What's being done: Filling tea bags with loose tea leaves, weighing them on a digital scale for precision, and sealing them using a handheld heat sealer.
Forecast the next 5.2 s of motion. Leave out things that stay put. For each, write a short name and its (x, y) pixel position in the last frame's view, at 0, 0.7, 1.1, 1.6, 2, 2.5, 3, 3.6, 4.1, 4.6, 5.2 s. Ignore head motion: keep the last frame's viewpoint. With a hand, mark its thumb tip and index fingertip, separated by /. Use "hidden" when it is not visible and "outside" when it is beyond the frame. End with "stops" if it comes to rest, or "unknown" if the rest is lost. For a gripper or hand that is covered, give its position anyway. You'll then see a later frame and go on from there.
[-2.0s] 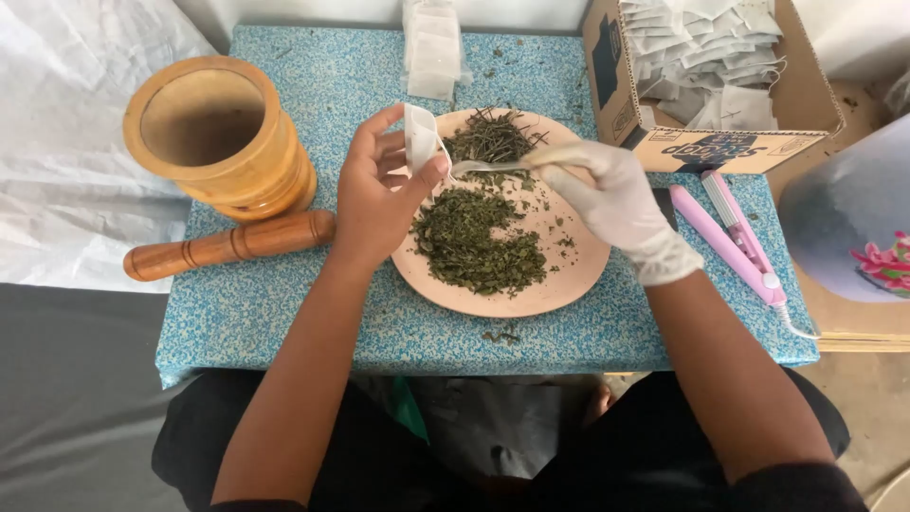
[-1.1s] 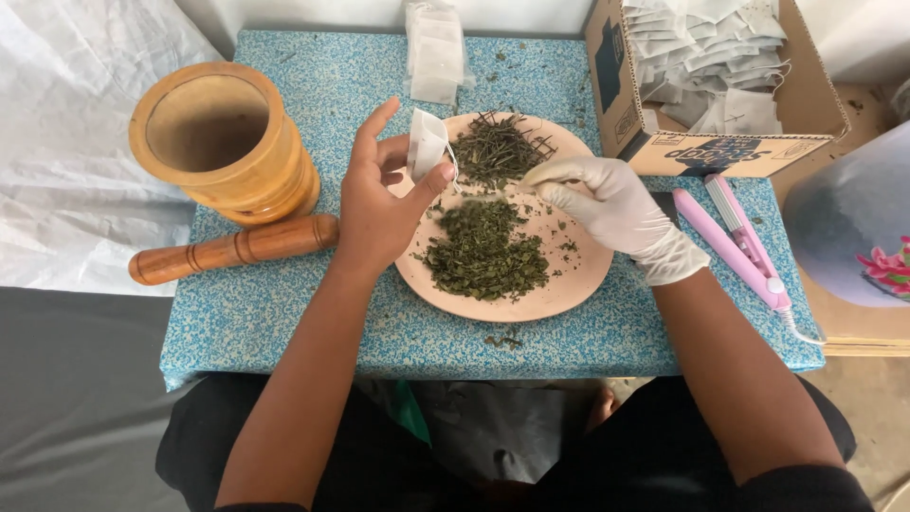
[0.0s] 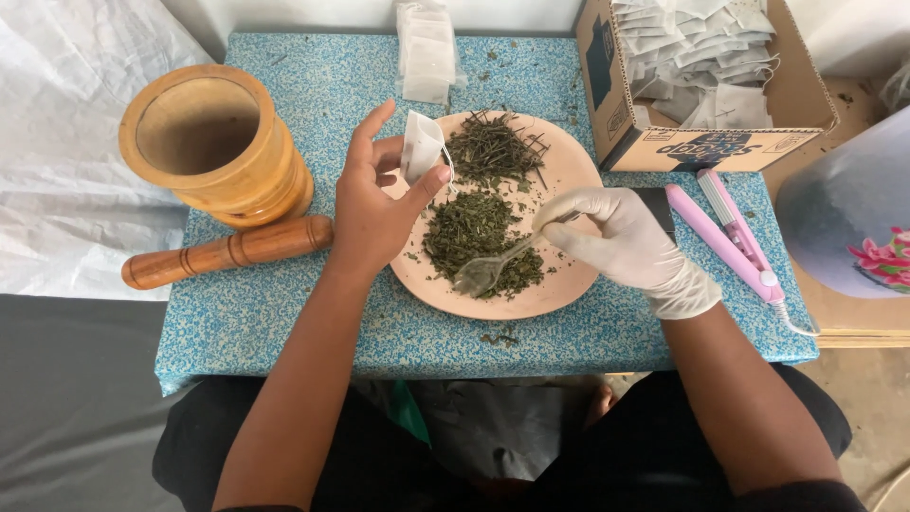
white drawstring tea bag: (422, 146) (424, 148) (426, 150) (426, 151) (429, 155) (448, 171) (452, 174) (452, 176) (455, 177) (457, 180) (467, 195)
clear plastic spoon: (508, 256) (536, 189) (535, 180) (525, 211) (563, 193) (552, 206) (554, 199) (552, 201) (561, 189) (565, 172) (553, 176)
left hand: (448, 171)/(386, 105) (452, 176)/(392, 110) (453, 178)/(399, 113) (454, 178)/(399, 114) (456, 180)/(411, 124) (472, 198)/(439, 143) (472, 201)/(444, 147) (474, 202)/(443, 148) (476, 204)/(447, 149) (475, 207)/(453, 149) (485, 216)/(473, 153)
right hand: (542, 237)/(531, 226) (566, 182)/(561, 174) (582, 178)/(572, 167) (570, 205)/(555, 191) (605, 156)/(602, 151) (582, 177)/(579, 160) (590, 171)/(583, 156) (587, 174)/(580, 159) (606, 162)/(601, 148) (626, 151)/(624, 138) (612, 160)/(613, 148)

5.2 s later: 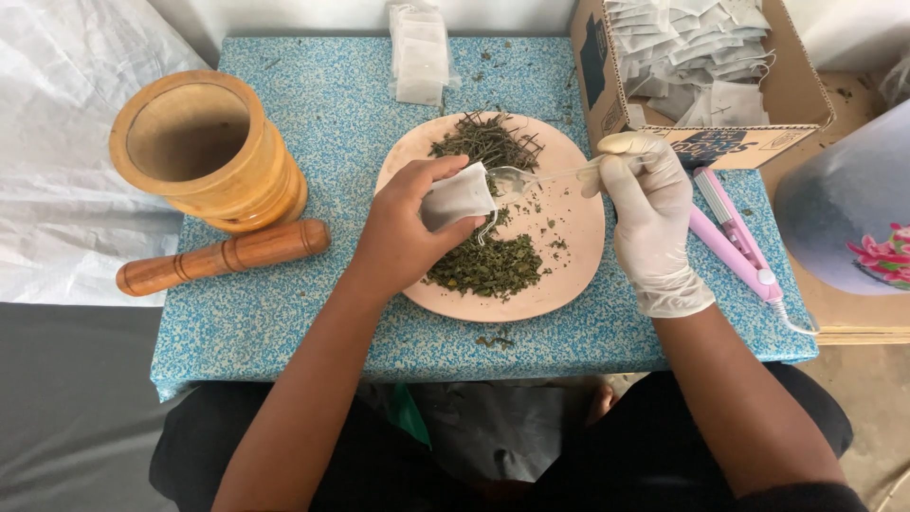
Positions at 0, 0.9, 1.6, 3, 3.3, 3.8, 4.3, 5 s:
white drawstring tea bag: (459, 196) (467, 183) (455, 174) (413, 155) (415, 156) stops
clear plastic spoon: (546, 176) (529, 185) (540, 172) (487, 195) (509, 185) (553, 169) (546, 196) (518, 179)
left hand: (478, 217)/(464, 154) (484, 215)/(464, 138) (453, 190)/(444, 139) (436, 172)/(389, 120) (442, 176)/(391, 122) (445, 178)/(395, 124) stops
right hand: (605, 159)/(605, 147) (559, 191)/(555, 177) (592, 178)/(589, 167) (524, 207)/(512, 196) (551, 189)/(539, 176) (595, 152)/(588, 151) (584, 167)/(577, 170) (548, 182)/(539, 170)

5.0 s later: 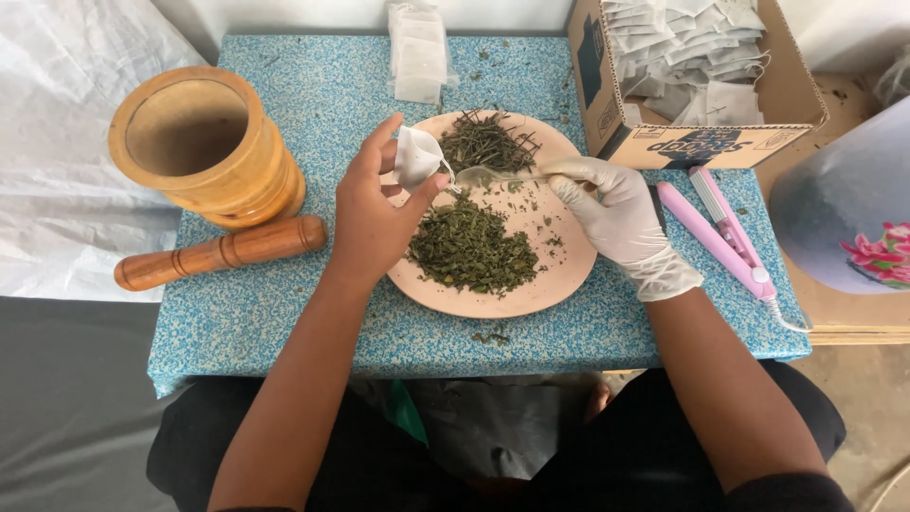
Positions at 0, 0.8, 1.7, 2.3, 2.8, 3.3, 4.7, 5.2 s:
white drawstring tea bag: (417, 156) (420, 159) (429, 165) (432, 170) (434, 171) (444, 183) (470, 185) (473, 180)
clear plastic spoon: (515, 176) (524, 195) (527, 204) (527, 202) (527, 202) (539, 176) (529, 186) (550, 172)
left hand: (446, 179)/(394, 120) (449, 178)/(401, 120) (456, 186)/(413, 123) (453, 191)/(425, 132) (453, 189)/(428, 131) (458, 202)/(447, 139) (480, 212)/(457, 138) (435, 174)/(447, 169)
right hand: (545, 180)/(535, 167) (566, 170)/(560, 171) (567, 172)/(557, 174) (577, 168)/(566, 170) (577, 169)/(568, 170) (613, 156)/(602, 151) (565, 188)/(545, 177) (594, 173)/(586, 164)

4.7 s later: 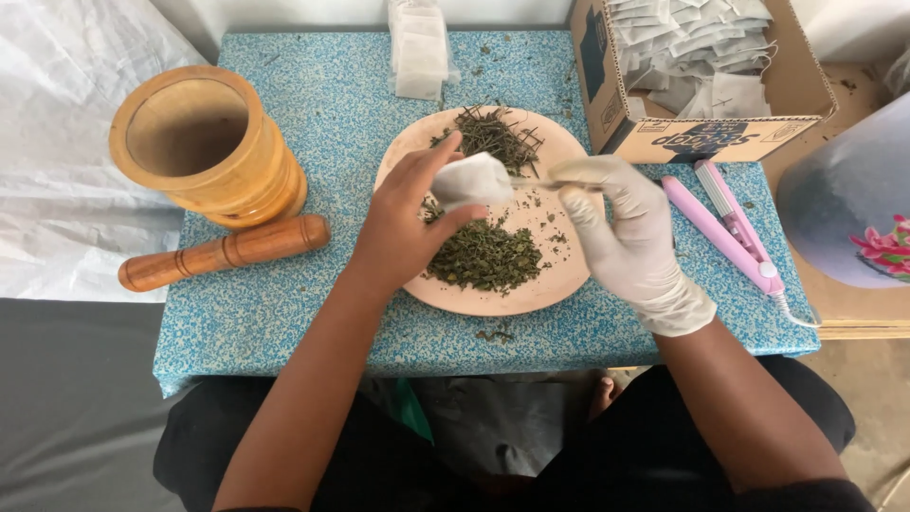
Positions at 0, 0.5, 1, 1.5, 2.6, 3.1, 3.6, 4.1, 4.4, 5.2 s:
white drawstring tea bag: (472, 182) (475, 177) (439, 134) (461, 140) (502, 166) (503, 160) (502, 146) (571, 133) (656, 130) (649, 182)
clear plastic spoon: (532, 182) (556, 169) (521, 166) (517, 218) stops
left hand: (483, 209)/(459, 135) (437, 172)/(449, 167) (413, 159)/(425, 155) (440, 173)/(444, 164) (463, 194)/(450, 168) (463, 192)/(448, 176) (482, 205)/(474, 166) (551, 168)/(557, 135) (642, 156)/(641, 144) (631, 198)/(629, 205)
right hand: (568, 184)/(548, 173) (598, 169)/(589, 160) (548, 179)/(540, 178) (520, 215)/(512, 198) (504, 173)/(512, 164) (507, 166)/(515, 142) (513, 164)/(523, 148) (571, 162)/(577, 142) (639, 158)/(660, 151) (653, 192)/(655, 184)

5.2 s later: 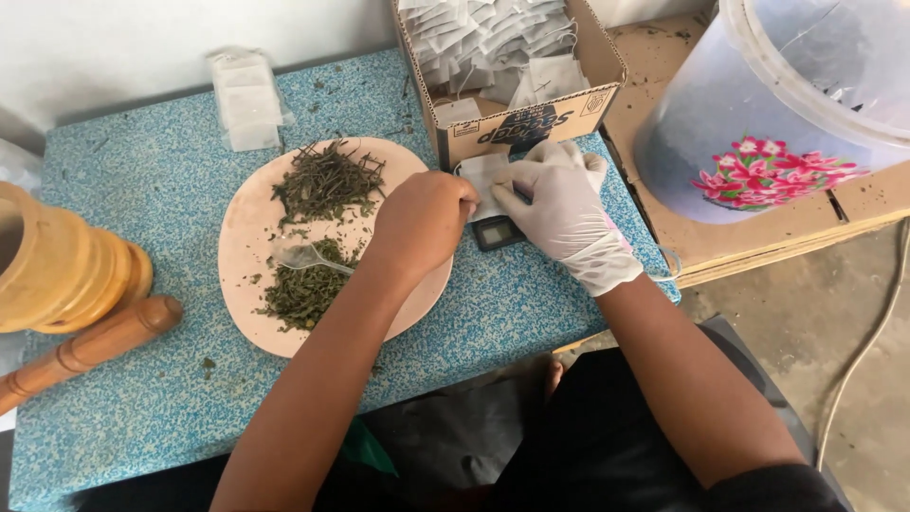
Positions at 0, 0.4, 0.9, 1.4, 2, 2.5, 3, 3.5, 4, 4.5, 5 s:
white drawstring tea bag: (485, 185) (482, 191) (487, 192) (469, 161) (467, 161) (470, 161) (473, 164) (475, 166) (478, 168) (486, 173) (481, 188)
left hand: (467, 206)/(472, 211) (468, 220)/(472, 203) (480, 230)/(483, 218) (456, 178)/(424, 118) (456, 175)/(420, 116) (457, 175)/(418, 114) (459, 178)/(420, 113) (464, 180)/(435, 144) (464, 181)/(437, 174) (470, 190)/(479, 180) (475, 202)/(482, 190)
right hand: (494, 192)/(496, 184) (509, 214)/(507, 203) (499, 209)/(514, 204) (534, 216)/(518, 215) (527, 178)/(523, 205) (532, 184)/(521, 203) (557, 176)/(529, 192) (565, 181)/(532, 186) (556, 178)/(530, 177) (523, 189)/(523, 170) (502, 204)/(498, 191)

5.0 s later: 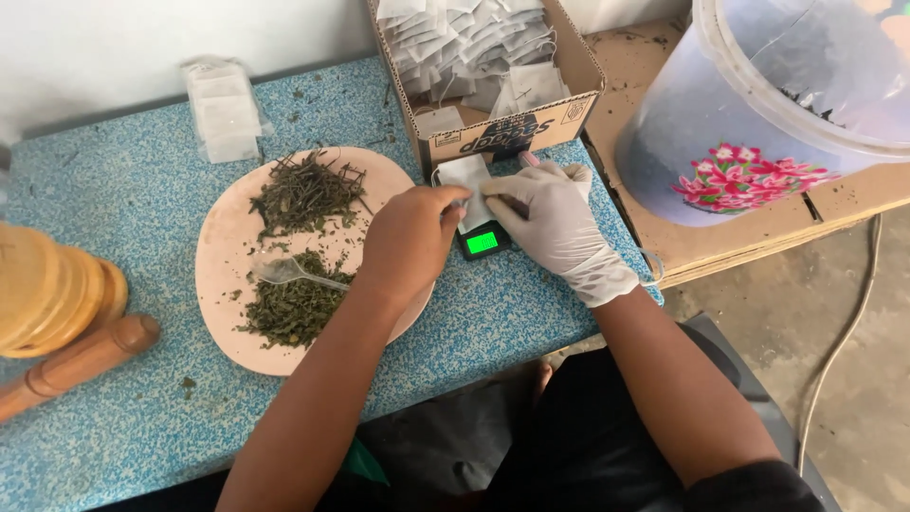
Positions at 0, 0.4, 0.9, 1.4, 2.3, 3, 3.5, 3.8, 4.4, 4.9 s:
left hand: (460, 205)/(467, 193) (458, 213)/(466, 203) (466, 206)/(469, 180) (464, 221)/(466, 211) (453, 219)/(456, 208) (454, 218)/(457, 209) (454, 219)/(457, 213) (454, 218)/(456, 215) (454, 218)/(457, 212) (452, 218)/(457, 208)
right hand: (487, 206)/(483, 194) (492, 199)/(487, 190) (496, 195)/(497, 181) (492, 200)/(493, 188) (493, 204)/(487, 189) (484, 197)/(482, 186) stops

